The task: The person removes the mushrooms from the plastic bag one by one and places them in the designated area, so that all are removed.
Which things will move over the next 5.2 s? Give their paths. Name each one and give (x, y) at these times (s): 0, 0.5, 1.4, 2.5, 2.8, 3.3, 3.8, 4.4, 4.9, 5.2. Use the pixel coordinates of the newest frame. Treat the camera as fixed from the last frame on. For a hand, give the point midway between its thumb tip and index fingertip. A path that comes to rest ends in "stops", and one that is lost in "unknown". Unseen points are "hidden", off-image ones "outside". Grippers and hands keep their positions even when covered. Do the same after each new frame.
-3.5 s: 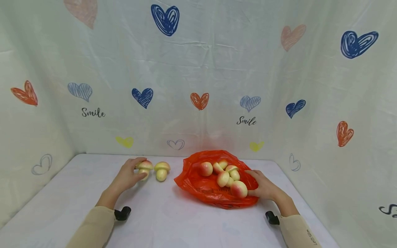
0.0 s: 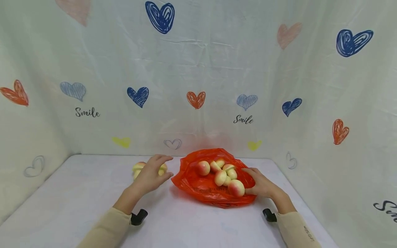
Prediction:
left hand: (169, 168) (187, 173) (204, 177) (207, 174) (208, 174) (207, 174) (207, 172) (206, 174) stops

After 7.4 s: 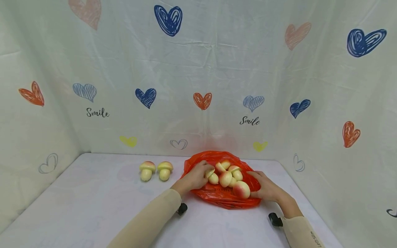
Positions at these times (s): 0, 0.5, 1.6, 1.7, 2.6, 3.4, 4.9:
toy mushroom with pink cap: (211, 176) (211, 177) (213, 177) (213, 177) (213, 177) (213, 177) (204, 183)
left hand: (209, 176) (208, 174) (213, 178) (213, 178) (214, 177) (214, 178) (204, 185)

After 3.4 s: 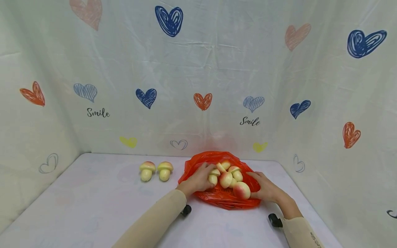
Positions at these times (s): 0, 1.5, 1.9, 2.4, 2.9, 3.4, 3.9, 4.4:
toy mushroom with pink cap: (213, 177) (204, 183) (190, 183) (174, 179) (154, 174) (140, 171) (133, 170) (130, 171)
left hand: (215, 179) (204, 186) (189, 186) (173, 183) (152, 177) (139, 173) (131, 172) (127, 173)

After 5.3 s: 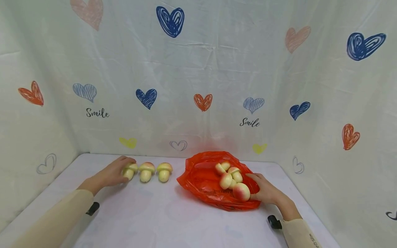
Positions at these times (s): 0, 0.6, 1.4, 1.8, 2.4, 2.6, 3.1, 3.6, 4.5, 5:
left hand: (127, 172) (128, 172) (126, 172) (127, 171) (126, 171) (127, 170) (137, 168) (165, 173) (202, 179) (213, 181)

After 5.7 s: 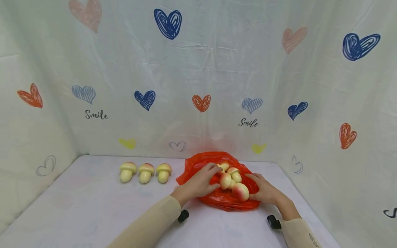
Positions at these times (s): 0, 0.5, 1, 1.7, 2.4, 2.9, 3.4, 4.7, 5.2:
toy mushroom with pink cap: (227, 182) (227, 181) (228, 182) (228, 181) (224, 181) (217, 180) stops
left hand: (220, 180) (227, 182) (229, 184) (231, 184) (226, 184) (219, 182) (216, 179) (223, 182) (221, 183)

